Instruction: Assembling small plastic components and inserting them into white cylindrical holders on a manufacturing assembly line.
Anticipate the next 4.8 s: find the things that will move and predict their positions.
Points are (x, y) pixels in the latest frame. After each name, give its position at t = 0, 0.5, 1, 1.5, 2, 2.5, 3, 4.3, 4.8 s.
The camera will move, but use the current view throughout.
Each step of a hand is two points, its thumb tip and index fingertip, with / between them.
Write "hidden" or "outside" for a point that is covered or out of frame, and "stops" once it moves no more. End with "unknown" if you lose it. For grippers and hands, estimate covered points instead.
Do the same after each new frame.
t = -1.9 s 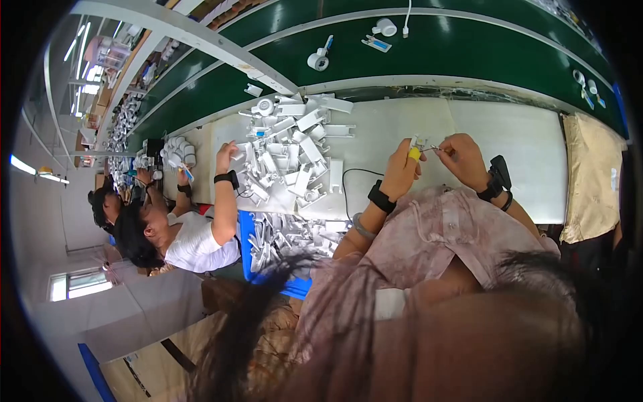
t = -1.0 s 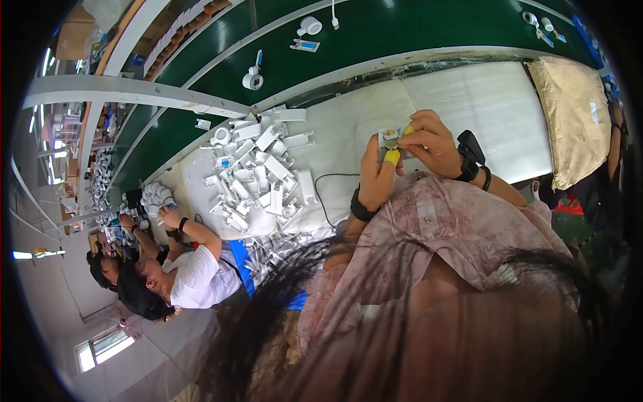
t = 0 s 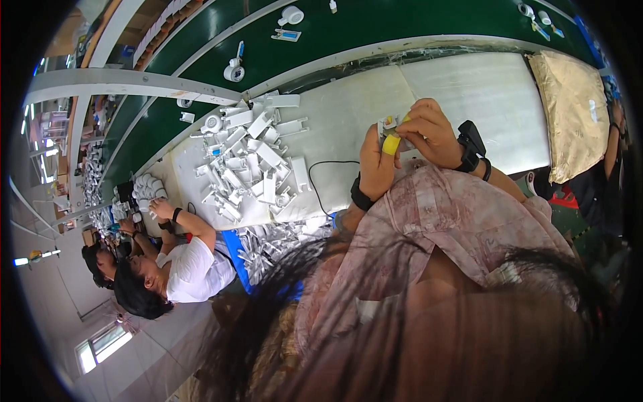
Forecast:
white handheld fan with blue battery: (390, 133) (372, 123) (347, 25) (318, 7) stops
white handheld fan with blue battery: (214, 134) (214, 134) (214, 134) (211, 136) (187, 143) (303, 109) (370, 122) (397, 106) (394, 109)
left hand: (392, 135)/(394, 129) (382, 129)/(386, 125) (232, 149)/(225, 149) (217, 153)/(211, 164) (194, 136)/(190, 140) (310, 113)/(310, 99) (372, 126)/(371, 113) (391, 121)/(395, 108) (391, 125)/(396, 112)
right hand: (403, 134)/(401, 129) (394, 129)/(392, 124) (390, 29)/(389, 25) (410, 68)/(407, 66) (411, 78)/(408, 77) (360, 110)/(348, 96) (395, 131)/(391, 131) (405, 117)/(403, 111) (408, 118)/(405, 114)

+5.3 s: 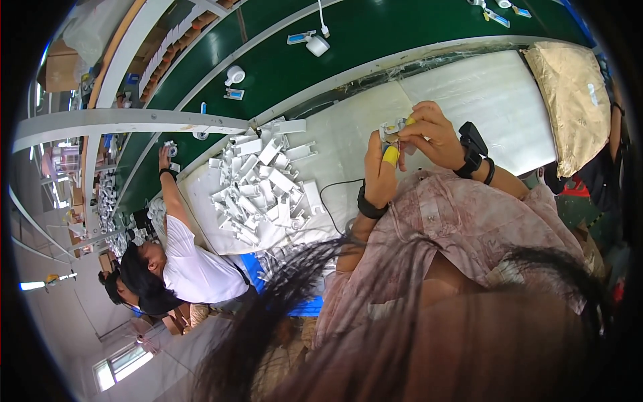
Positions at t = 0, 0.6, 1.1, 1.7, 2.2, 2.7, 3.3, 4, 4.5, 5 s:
white handheld fan with blue battery: (392, 137) (391, 139) (394, 134) (394, 126) (388, 118) (380, 124) (379, 135) (346, 125) (343, 133) (345, 132)
left hand: (394, 147)/(397, 134) (392, 142)/(396, 138) (379, 135)/(392, 131) (368, 137)/(384, 137) (368, 143)/(381, 139) (376, 146)/(380, 131) (358, 135)/(384, 126) (334, 120)/(340, 111) (326, 127)/(332, 118) (327, 128)/(332, 119)
right hand: (406, 139)/(404, 133) (405, 140)/(402, 134) (409, 143)/(399, 108) (429, 107)/(398, 97) (406, 126)/(386, 85) (391, 131)/(361, 92) (368, 128)/(374, 110) (373, 152)/(369, 134) (380, 145)/(376, 138) (387, 151)/(373, 142)

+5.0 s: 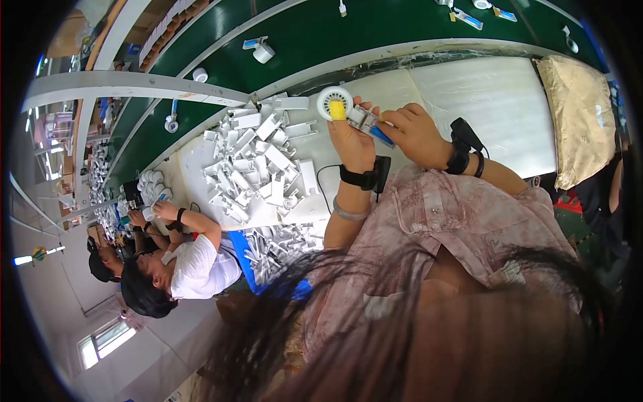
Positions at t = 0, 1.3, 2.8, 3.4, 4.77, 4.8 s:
white handheld fan with blue battery: (352, 113) (355, 115) (295, 230) (292, 227) (298, 172) (298, 168)
white plastic handle cover: (308, 177) (308, 177) (308, 184) (319, 163) (335, 167) (335, 164)
left hand: (333, 107)/(340, 98) (343, 110)/(350, 102) (295, 226)/(299, 210) (296, 222)/(299, 205) (320, 155)/(302, 148) (319, 152)/(302, 144)
right hand: (393, 137)/(379, 126) (386, 141)/(375, 114) (322, 171)/(311, 175) (335, 160)/(325, 150) (354, 166)/(353, 163) (354, 164)/(353, 162)

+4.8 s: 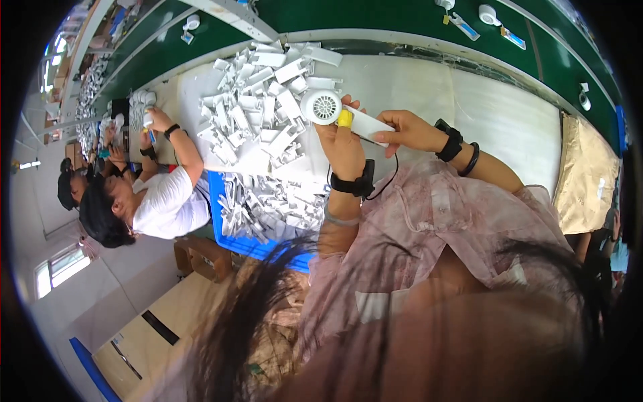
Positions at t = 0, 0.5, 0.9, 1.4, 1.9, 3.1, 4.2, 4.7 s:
white handheld fan with blue battery: (340, 114) (335, 6) outside (256, 0) stops
white handheld fan with blue battery: (453, 16) (453, 16) (440, 8) (433, 29) (429, 96) (440, 108) (461, 121) (462, 121)
white plastic handle cover: (369, 127) (337, 33) (326, 12) (253, 9) stops
left hand: (346, 111)/(329, 97) (335, 12)/(321, 2) (343, 7)/outside (412, 67)/(417, 68) (420, 94)/(428, 99) (420, 105)/(427, 94) (432, 128)/(440, 112) (437, 124)/(443, 110)
right hand: (376, 136)/(373, 134) (435, 96)/(430, 94) (454, 42)/(457, 25) (436, 66)/(444, 50) (428, 103)/(424, 75) (447, 114)/(455, 116) (448, 127)/(452, 121) (446, 128)/(450, 122)

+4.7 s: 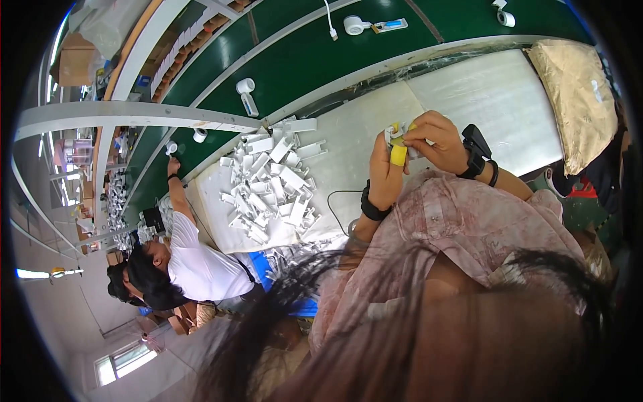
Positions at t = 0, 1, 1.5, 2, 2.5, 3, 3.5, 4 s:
white handheld fan with blue battery: (397, 141) (383, 130) (369, 118) (309, 60) (251, 72) stops
white handheld fan with blue battery: (371, 25) (371, 25) (371, 25) (371, 25) (334, 26) (326, 44) (368, 86) (401, 132)
left hand: (400, 145)/(401, 129) (400, 143)/(404, 132) (392, 139)/(397, 138) (327, 84)/(336, 81) (317, 84)/(313, 82) (358, 83)/(361, 81) (385, 124)/(388, 120) (374, 121)/(379, 114)
right hand: (411, 143)/(409, 137) (411, 145)/(410, 140) (402, 142)/(400, 136) (398, 96)/(394, 86) (374, 45)/(370, 34) (371, 96)/(369, 81) (394, 120)/(389, 117) (423, 146)/(417, 148)

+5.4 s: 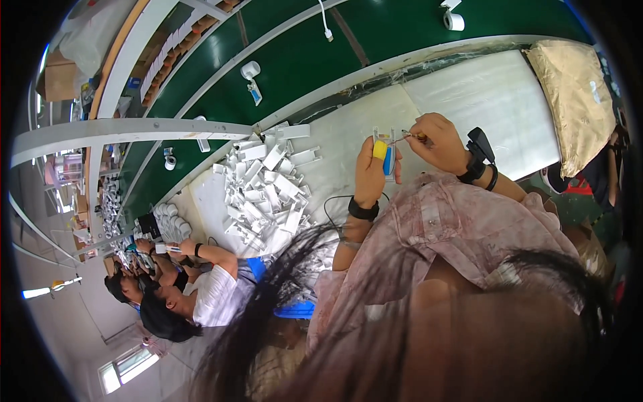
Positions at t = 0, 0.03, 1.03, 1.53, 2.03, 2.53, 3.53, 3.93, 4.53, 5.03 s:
white handheld fan with blue battery: (388, 152) (388, 152) (386, 147) (389, 148) (390, 147) (391, 147) (392, 148) (393, 147) (387, 144) (392, 137)
left hand: (384, 148)/(391, 143) (384, 147)/(391, 143) (395, 155)/(393, 140) (393, 151)/(398, 140) (394, 153)/(399, 140) (396, 160)/(398, 142) (399, 154)/(400, 143) (397, 153)/(402, 146) (373, 143)/(391, 139) (371, 142)/(379, 133)
right hand: (411, 139)/(415, 135) (411, 140)/(414, 135) (409, 148)/(407, 143) (409, 148)/(408, 142) (409, 151)/(409, 145) (408, 152)/(406, 145) (411, 152)/(409, 146) (411, 153)/(409, 147) (421, 148)/(396, 126) (416, 128)/(403, 117)

